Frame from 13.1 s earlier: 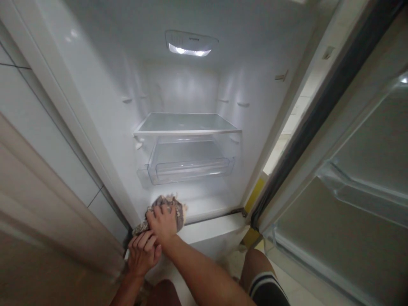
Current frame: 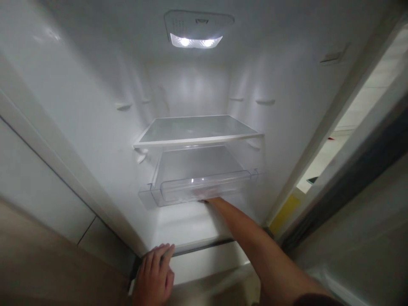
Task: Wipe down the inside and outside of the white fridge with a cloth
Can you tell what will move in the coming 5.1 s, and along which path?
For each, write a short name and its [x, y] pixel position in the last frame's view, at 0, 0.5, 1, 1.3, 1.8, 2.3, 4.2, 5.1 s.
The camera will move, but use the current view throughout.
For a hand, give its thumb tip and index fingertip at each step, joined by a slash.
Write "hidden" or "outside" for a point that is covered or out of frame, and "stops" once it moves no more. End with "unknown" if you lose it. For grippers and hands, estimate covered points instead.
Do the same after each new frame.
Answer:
brown patterned cloth: hidden hidden [177, 213] [230, 204] [203, 207] [176, 210] hidden hidden

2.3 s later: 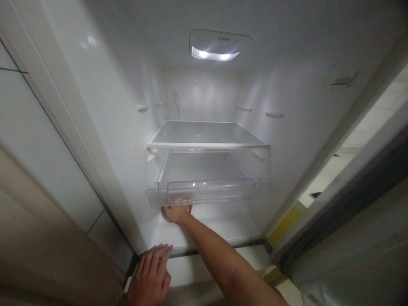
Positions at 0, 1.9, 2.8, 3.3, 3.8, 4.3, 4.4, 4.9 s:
brown patterned cloth: [176, 211] hidden hidden [170, 258] [224, 304] outside outside outside

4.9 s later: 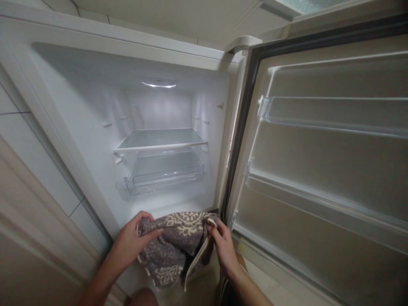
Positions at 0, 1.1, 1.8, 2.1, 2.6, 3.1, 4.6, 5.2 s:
brown patterned cloth: [175, 243] [161, 242] [167, 248] [163, 254] [155, 206] [165, 227] [55, 169] [77, 158]
left hand: [161, 227]/[152, 223] [129, 237]/[135, 233] [165, 221]/[169, 223] [153, 222]/[159, 220] [143, 170]/[145, 171] [158, 232]/[162, 232] [87, 166]/[43, 151] [109, 163]/[55, 154]
right hand: [208, 224]/[207, 217] [204, 206]/[200, 217] [162, 236]/[161, 233] [176, 228]/[180, 212] [173, 175]/[169, 172] [186, 229]/[182, 229] [181, 214]/[183, 204] [182, 213]/[182, 204]

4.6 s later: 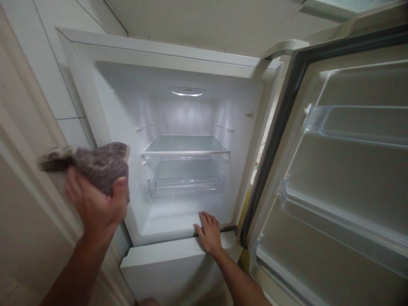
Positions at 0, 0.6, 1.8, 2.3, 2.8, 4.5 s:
brown patterned cloth: [96, 168] [113, 159] [212, 213] [165, 218] [192, 223] [209, 241]
left hand: [121, 168]/[90, 151] [137, 165]/[97, 154] [222, 219]/[220, 211] [182, 217]/[179, 209] [194, 233]/[205, 221] [223, 253]/[226, 241]

